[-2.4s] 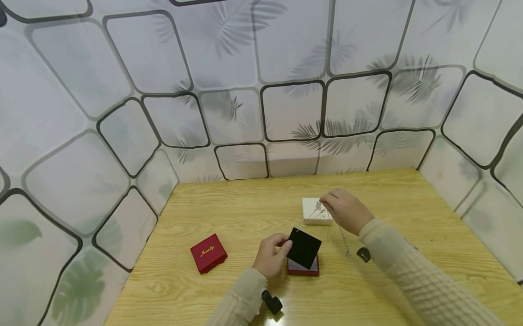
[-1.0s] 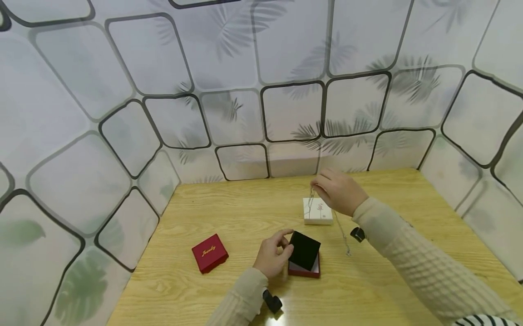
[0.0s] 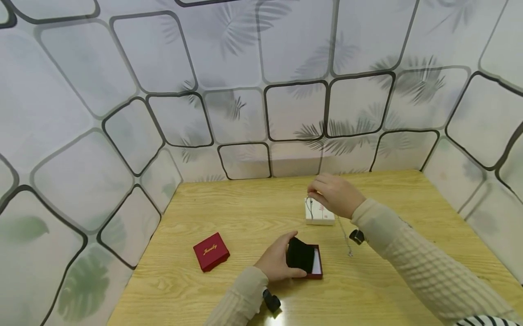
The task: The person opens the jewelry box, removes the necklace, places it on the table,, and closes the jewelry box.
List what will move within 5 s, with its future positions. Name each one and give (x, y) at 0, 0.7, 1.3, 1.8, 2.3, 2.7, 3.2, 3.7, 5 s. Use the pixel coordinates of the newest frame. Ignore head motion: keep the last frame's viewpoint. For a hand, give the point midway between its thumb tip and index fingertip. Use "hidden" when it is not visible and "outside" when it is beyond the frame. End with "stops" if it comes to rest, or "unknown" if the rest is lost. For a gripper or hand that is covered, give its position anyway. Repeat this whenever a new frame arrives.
silver necklace with pendant: (310, 207) (306, 210) (301, 214) (297, 216) stops
right hand: (308, 195) (303, 199) (296, 203) (293, 206) (291, 206) (289, 208) (290, 209) (290, 208) (324, 183)

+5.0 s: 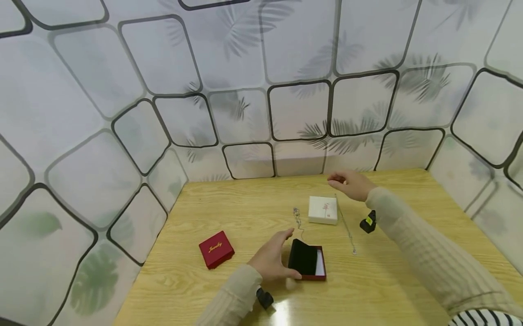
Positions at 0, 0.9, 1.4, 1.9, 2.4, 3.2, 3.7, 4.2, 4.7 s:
red jewelry box base: (318, 265) (318, 265) (318, 265) (318, 265) (319, 267) (311, 277) (314, 278) (310, 275) (311, 276)
left hand: (297, 250) (300, 248) (304, 250) (306, 252) (306, 257) (307, 255) (307, 258) (303, 254) (302, 256)
right hand: (327, 182) (335, 229) (327, 252) (322, 258) (320, 261) (318, 261) (317, 261) (317, 259) (317, 255)

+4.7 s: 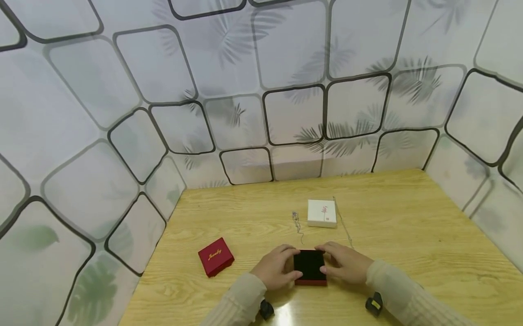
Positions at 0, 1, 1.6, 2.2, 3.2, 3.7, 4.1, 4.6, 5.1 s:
red jewelry box lid with gold lettering: (216, 256) (216, 256) (216, 256) (221, 253) (229, 251) (255, 249) (272, 249) (291, 253) (307, 259)
left hand: (301, 260) (287, 253) (247, 243) (216, 253) (222, 258) (246, 253) (261, 252) (281, 254) (295, 261)

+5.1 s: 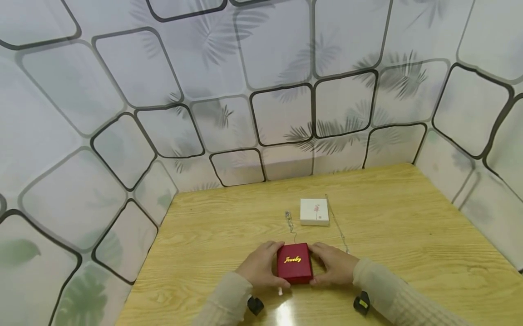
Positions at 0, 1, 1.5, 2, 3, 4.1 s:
red jewelry box lid with gold lettering: (294, 262) (297, 264) (297, 265) (296, 265) (278, 246) (268, 222)
red jewelry box base: (298, 283) (298, 283) (298, 283) (297, 283) (278, 264) (268, 235)
left hand: (287, 261) (291, 265) (291, 266) (286, 265) (268, 247) (260, 224)
right hand: (306, 262) (307, 261) (307, 262) (309, 263) (290, 244) (278, 220)

